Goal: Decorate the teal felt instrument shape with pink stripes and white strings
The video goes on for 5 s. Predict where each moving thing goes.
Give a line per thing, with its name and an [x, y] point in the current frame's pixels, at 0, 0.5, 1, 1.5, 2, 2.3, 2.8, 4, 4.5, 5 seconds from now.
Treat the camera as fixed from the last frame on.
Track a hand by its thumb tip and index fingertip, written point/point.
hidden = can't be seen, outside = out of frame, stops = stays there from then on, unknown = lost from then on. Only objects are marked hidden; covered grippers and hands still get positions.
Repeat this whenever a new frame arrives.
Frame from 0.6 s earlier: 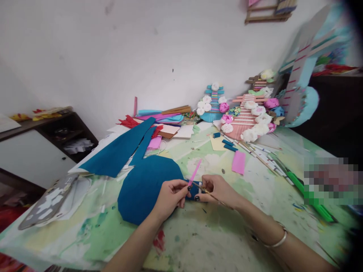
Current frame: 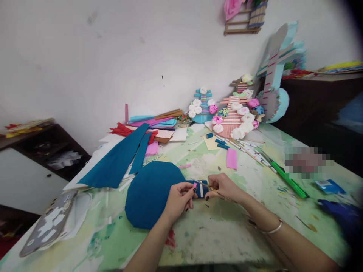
pink paper strip: [195, 186] [190, 182] [189, 181] [199, 189] [201, 191] [196, 188] [196, 189] [197, 196] [194, 189] [197, 201]
gold scissors: [211, 190] [223, 169] stops
blue hot glue gun: [343, 215] [343, 215] [343, 215] [343, 215] [343, 215] [343, 215] [343, 215] [340, 214] [341, 227] [341, 252]
left hand: [198, 188]/[197, 191] [195, 187]/[190, 176] [194, 185]/[188, 176] [202, 196]/[197, 180] [201, 200]/[202, 185] [194, 196]/[197, 184] [194, 194]/[198, 184] [193, 202]/[199, 190] [195, 198]/[197, 181] [197, 214]/[201, 191]
right hand: [203, 198]/[214, 190] [225, 173]/[223, 170] [205, 180]/[202, 180] [198, 189]/[198, 183] [202, 188]/[202, 178] [210, 179]/[209, 171] [208, 202]/[201, 182] [318, 212]/[354, 218] unknown

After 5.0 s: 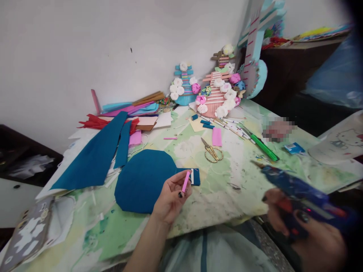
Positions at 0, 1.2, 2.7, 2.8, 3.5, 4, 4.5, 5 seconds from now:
pink paper strip: [185, 182] [187, 190] [189, 193] [189, 193] [189, 191] [188, 190] [189, 194] [187, 190]
blue hot glue gun: [303, 198] [234, 217] [241, 208] [239, 207] [231, 214] [231, 213] [234, 207] [252, 198]
left hand: [186, 194]/[189, 172] [186, 204]/[194, 179] [188, 207]/[196, 182] [190, 207]/[197, 182] [188, 203]/[194, 180] [188, 201]/[192, 179] [189, 205]/[196, 183] [190, 201]/[190, 180]
right hand: [292, 207]/[265, 197] [227, 230]/[222, 223] [233, 215]/[229, 225] [231, 213]/[225, 225] [226, 225]/[217, 232] [223, 222]/[216, 230] [227, 214]/[222, 220] [243, 203]/[235, 204]

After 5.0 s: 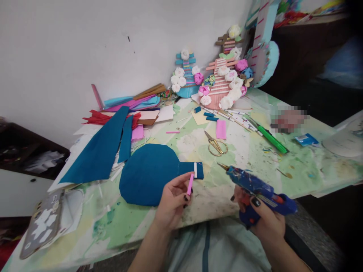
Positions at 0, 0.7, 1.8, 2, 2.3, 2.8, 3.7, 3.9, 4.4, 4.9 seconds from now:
pink paper strip: [190, 184] [191, 171] stops
blue hot glue gun: [260, 192] [263, 172] [262, 173] [262, 173] [262, 174] [262, 172] [263, 174] [263, 172] [263, 174] [277, 174]
left hand: [193, 195]/[193, 173] [189, 175]/[193, 163] [190, 175]/[194, 164] [191, 174]/[193, 165] [191, 174]/[193, 165] [190, 175]/[194, 165] [192, 181]/[194, 167] [193, 183]/[195, 172] [201, 174]/[199, 156] [195, 157]/[196, 163]
right hand: [249, 197]/[240, 199] [256, 176]/[251, 176] [255, 176]/[250, 176] [256, 176]/[251, 176] [255, 176]/[250, 176] [255, 176]/[251, 175] [255, 175]/[250, 176] [256, 176]/[250, 177] [257, 177]/[252, 176] [271, 178]/[263, 175]

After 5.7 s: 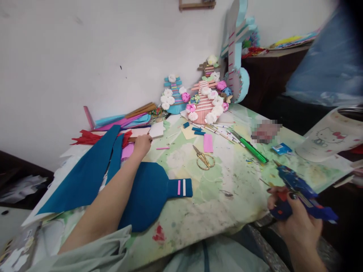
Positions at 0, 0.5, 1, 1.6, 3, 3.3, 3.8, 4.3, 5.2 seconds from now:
pink paper strip: [163, 149] [164, 147] [166, 152] [164, 178] [172, 184] stops
blue hot glue gun: [299, 192] [289, 178] [283, 169] [281, 172] stops
left hand: [152, 141]/[154, 140] [160, 149]/[162, 150] [166, 157]/[166, 154] [173, 186]/[171, 182] [109, 263]/[108, 251] [159, 203]/[164, 200] [167, 181]/[170, 182] [173, 191]/[176, 189] [173, 193]/[175, 191]

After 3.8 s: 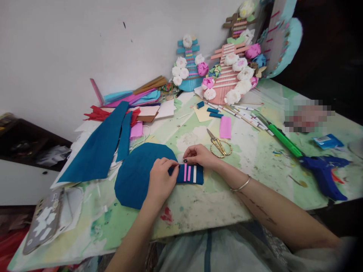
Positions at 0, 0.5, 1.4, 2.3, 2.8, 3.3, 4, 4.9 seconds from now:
pink paper strip: [185, 172] [186, 171] [186, 172] [185, 168] [185, 163] [180, 155] [171, 150] [176, 150]
gold scissors: [218, 144] [218, 144] [218, 144] [218, 144] [218, 144] [215, 143] [210, 140] [192, 159]
left hand: [177, 166]/[180, 168] [183, 177]/[186, 175] [183, 180]/[185, 178] [183, 179]/[188, 178] [182, 168]/[184, 168] [180, 157]/[180, 160] [172, 149]/[171, 149] [177, 152]/[177, 153]
right hand: [185, 162]/[185, 159] [185, 163]/[185, 159] [185, 162]/[185, 159] [187, 165]/[184, 158] [188, 164]/[186, 157] [210, 142]/[211, 139] [207, 146]/[207, 139] [184, 167]/[194, 165]

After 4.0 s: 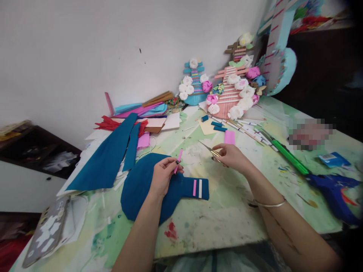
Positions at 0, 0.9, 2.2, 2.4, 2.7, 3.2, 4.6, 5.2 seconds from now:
pink paper strip: [178, 162] [183, 163] [181, 172] [180, 173] [185, 177] [191, 188] stops
gold scissors: [215, 153] [197, 173] [203, 159] [209, 154] [212, 152] stops
left hand: [179, 162]/[178, 161] [184, 165]/[183, 165] [184, 165]/[184, 163] [184, 165]/[183, 159] [189, 172]/[188, 168] [192, 183]/[195, 181] [190, 193]/[193, 186] [188, 192]/[192, 184]
right hand: [212, 159]/[212, 153] [190, 180]/[200, 178] [197, 163]/[204, 166] [209, 157]/[209, 154] [214, 155]/[214, 154] stops

